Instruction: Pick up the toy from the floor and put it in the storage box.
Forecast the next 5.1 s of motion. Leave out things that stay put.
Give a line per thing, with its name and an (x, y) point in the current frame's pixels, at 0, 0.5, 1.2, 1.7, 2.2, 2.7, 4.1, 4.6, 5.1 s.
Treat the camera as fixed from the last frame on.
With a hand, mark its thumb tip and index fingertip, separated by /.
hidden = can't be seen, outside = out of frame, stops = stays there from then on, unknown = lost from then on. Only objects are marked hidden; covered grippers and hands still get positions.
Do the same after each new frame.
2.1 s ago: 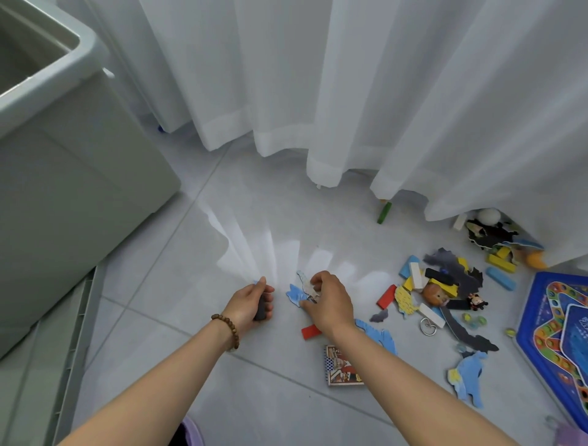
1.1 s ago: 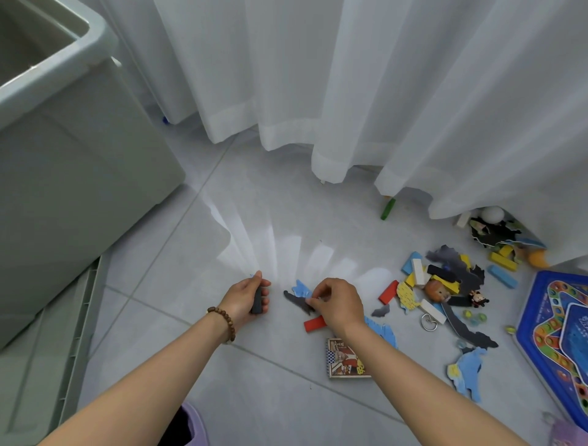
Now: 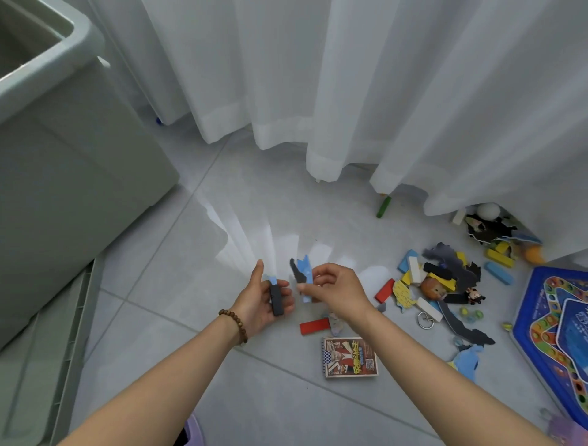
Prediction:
black block: (277, 300) (284, 313) (273, 336) hidden hidden hidden hidden hidden hidden
small dark puzzle piece: (297, 271) (277, 282) (278, 309) (246, 288) outside hidden hidden hidden hidden
small blue puzzle piece: (305, 271) (289, 291) (290, 307) (259, 284) outside hidden hidden hidden hidden
red block: (314, 326) (316, 328) (355, 356) (350, 320) outside hidden hidden hidden hidden
printed card box: (349, 358) (349, 358) (347, 359) (340, 321) outside outside hidden hidden hidden
small metal puzzle key: hidden (296, 324) (288, 349) (284, 353) hidden hidden (305, 290) (323, 306) (346, 309)
small multicoloured puzzle piece: (336, 324) (336, 324) (336, 324) hidden hidden hidden (343, 304) (361, 286) (321, 305)
left hand: (264, 260)/(291, 282) (292, 272)/(301, 289) (301, 305)/(294, 319) (274, 282)/(266, 298) outside outside (295, 292)/(290, 297) (323, 300)/(324, 305) (315, 295)/(320, 291)
right hand: (296, 287)/(307, 278) (320, 330)/(320, 316) (346, 362)/(351, 335) (337, 338)/(334, 293) outside (180, 174)/(188, 140) (340, 309)/(344, 291) (359, 289)/(361, 290) (351, 303)/(353, 298)

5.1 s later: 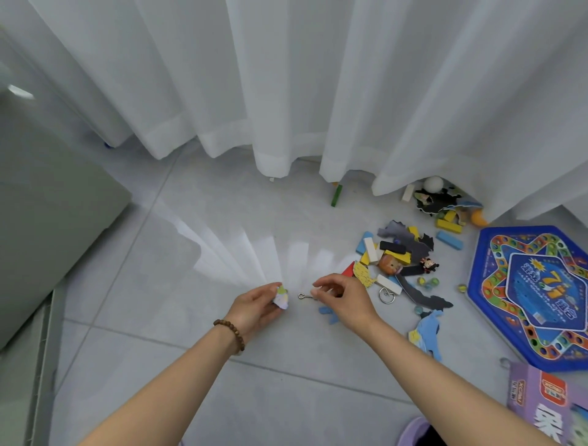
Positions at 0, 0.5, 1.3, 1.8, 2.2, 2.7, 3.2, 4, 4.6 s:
small metal puzzle key: (306, 296) (308, 301) (336, 347) (332, 345) (309, 320) hidden hidden hidden hidden
small multicoloured puzzle piece: (281, 297) (270, 289) (299, 299) (301, 322) (319, 314) (332, 309) (328, 309) (322, 313) (351, 310)
branched light blue puzzle piece: (328, 314) (332, 315) (338, 317) (341, 310) stops
white block: (389, 284) (389, 284) (389, 284) (389, 284) (389, 284) (389, 284) (381, 293) (313, 317) (338, 317)
metal ring puzzle: (387, 295) (387, 295) (387, 295) (387, 295) (387, 295) (387, 295) (374, 310) (369, 317) (343, 317)
left hand: (277, 288)/(283, 285) (276, 296)/(282, 284) (300, 284)/(305, 290) (305, 303)/(309, 311) (312, 292)/(330, 301) (325, 291)/(342, 300) (322, 292)/(339, 300) (317, 292)/(331, 299) (339, 286)/(360, 300)
right hand: (311, 290)/(313, 285) (314, 296)/(317, 297) (334, 320)/(339, 309) (336, 350)/(343, 350) (329, 323)/(335, 315) (383, 289)/(396, 279) (371, 296)/(387, 286) (365, 315)/(374, 302) (359, 303)/(367, 301)

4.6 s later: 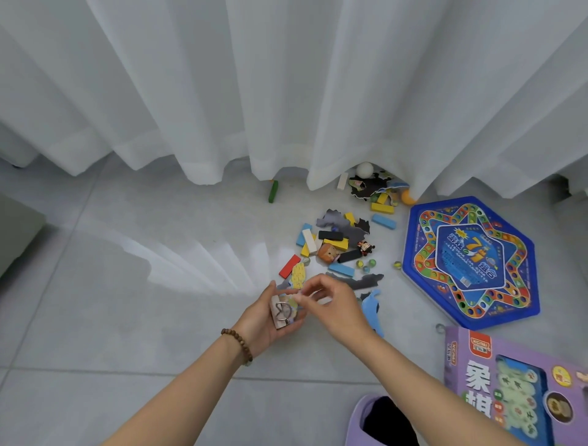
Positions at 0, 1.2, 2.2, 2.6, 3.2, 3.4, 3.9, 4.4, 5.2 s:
grey-green storage box: (16, 230) (16, 230) (16, 230) (16, 230) outside outside outside outside (90, 237)
small multicoloured puzzle piece: (290, 303) (290, 266) hidden hidden hidden hidden hidden hidden hidden
white block: (277, 313) (283, 268) hidden hidden hidden hidden hidden hidden hidden
metal ring puzzle: (284, 312) (284, 276) outside hidden hidden hidden hidden hidden hidden
green glass marbles: (366, 265) (363, 265) outside hidden hidden hidden hidden hidden hidden
left hand: (277, 282)/(299, 292) (284, 246)/(298, 261) outside outside outside outside outside outside (310, 220)/(294, 220)
right hand: (294, 296)/(302, 292) (359, 265)/(359, 255) outside outside outside outside (57, 181)/(68, 174) (123, 203)/(153, 217) (347, 227)/(371, 212)

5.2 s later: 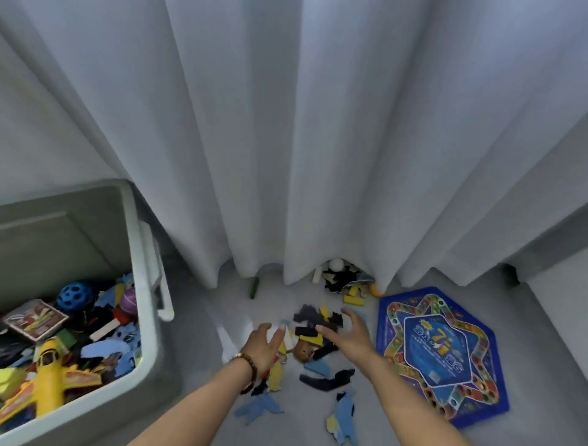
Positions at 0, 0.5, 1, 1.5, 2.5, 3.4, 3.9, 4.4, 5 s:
bunch of dark puzzle pieces and blocks: (312, 320) (307, 322) (302, 324) (305, 322) (309, 321) (316, 303) (128, 239) hidden hidden
left hand: (283, 322)/(271, 318) (291, 315)/(293, 320) (292, 324)/(287, 318) (293, 327)/(289, 320) (300, 339)/(295, 323) (312, 313)/(312, 308) (115, 259)/(126, 254) outside/(9, 291) (261, 308)/(262, 302)
right hand: (316, 327)/(340, 308) (304, 333)/(320, 312) (305, 335)/(316, 317) (310, 332)/(319, 313) (311, 335)/(318, 313) (317, 314)/(322, 300) (135, 255)/(141, 238) (120, 268)/(102, 256) (326, 314)/(329, 304)

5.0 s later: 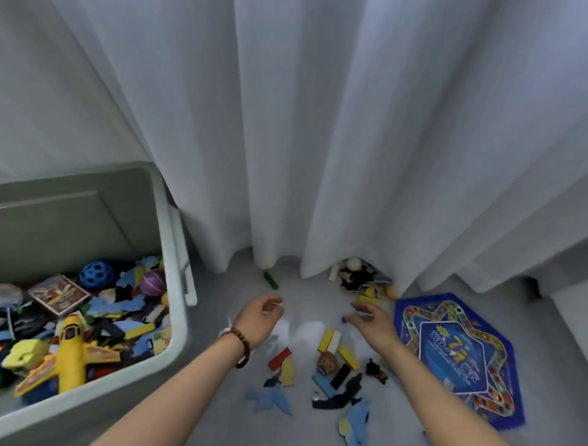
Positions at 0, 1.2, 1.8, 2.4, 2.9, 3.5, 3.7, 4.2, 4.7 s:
brown-headed doll toy: (327, 363) (342, 348) (412, 350) (391, 352) (433, 430) (389, 371) (356, 341) (257, 252) (206, 262)
small black mouse figure: (376, 371) (376, 371) (376, 371) (376, 371) (376, 371) (377, 370) (369, 368) (228, 253) hidden
left hand: (282, 302)/(282, 296) (324, 388)/(321, 377) (342, 354)/(346, 357) (352, 348)/(369, 367) (376, 383)/(384, 410) (354, 360)/(361, 390) (331, 338)/(334, 367) (152, 216)/(163, 237) (109, 222)/(125, 215)
right hand: (345, 314)/(348, 304) (339, 356)/(348, 355) (404, 334)/(402, 336) (377, 355)/(378, 351) (426, 432)/(427, 417) (383, 375)/(386, 360) (369, 374)/(373, 364) (209, 261)/(213, 250) (222, 233)/(217, 232)

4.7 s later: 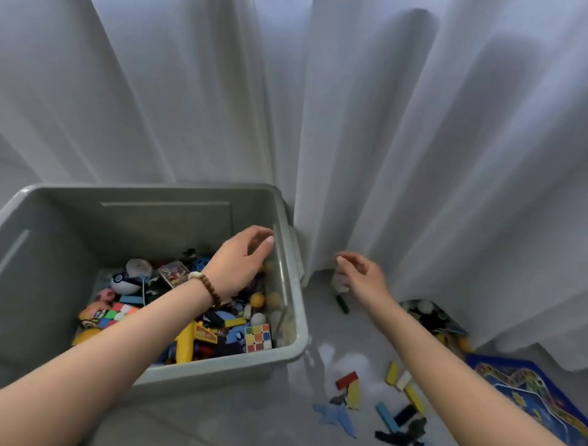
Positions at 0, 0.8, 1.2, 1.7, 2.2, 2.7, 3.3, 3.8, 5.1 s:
brown-headed doll toy: (298, 276) (230, 274) stops
red block: (346, 380) (349, 380) (356, 385) (388, 356) (397, 332) hidden hidden hidden hidden
yellow puzzle piece: (353, 394) (353, 394) (360, 395) (390, 364) (402, 341) hidden hidden hidden hidden
yellow block: (414, 399) (416, 399) (415, 402) (402, 377) (416, 358) hidden hidden hidden hidden
yellow block: (392, 372) (392, 372) (392, 372) (394, 374) (407, 354) hidden hidden hidden hidden
long curved black puzzle piece: (404, 436) (404, 436) (404, 436) (404, 436) (404, 436) (404, 436) (404, 436) (393, 430) (407, 419)
black block: (405, 415) (405, 415) (405, 415) (405, 415) (405, 415) (405, 415) (405, 415) (400, 421) (399, 435)
light blue block: (387, 417) (387, 417) (387, 417) (387, 417) (387, 417) (387, 417) (387, 417) (387, 417) (370, 411)
left hand: (272, 236)/(276, 230) (363, 393)/(347, 371) (361, 397)/(353, 384) (394, 365)/(392, 376) (409, 350)/(406, 347) (214, 265)/(193, 247) (374, 386)/(369, 364) (370, 410)/(366, 402) (370, 421)/(372, 410)
right hand: (339, 257)/(334, 256) (410, 399)/(420, 399) (412, 400)/(420, 399) (402, 370)/(404, 375) (416, 349)/(416, 345) (271, 266)/(277, 245) (412, 423)/(420, 396) (397, 434)/(397, 409) (411, 436)/(409, 417)

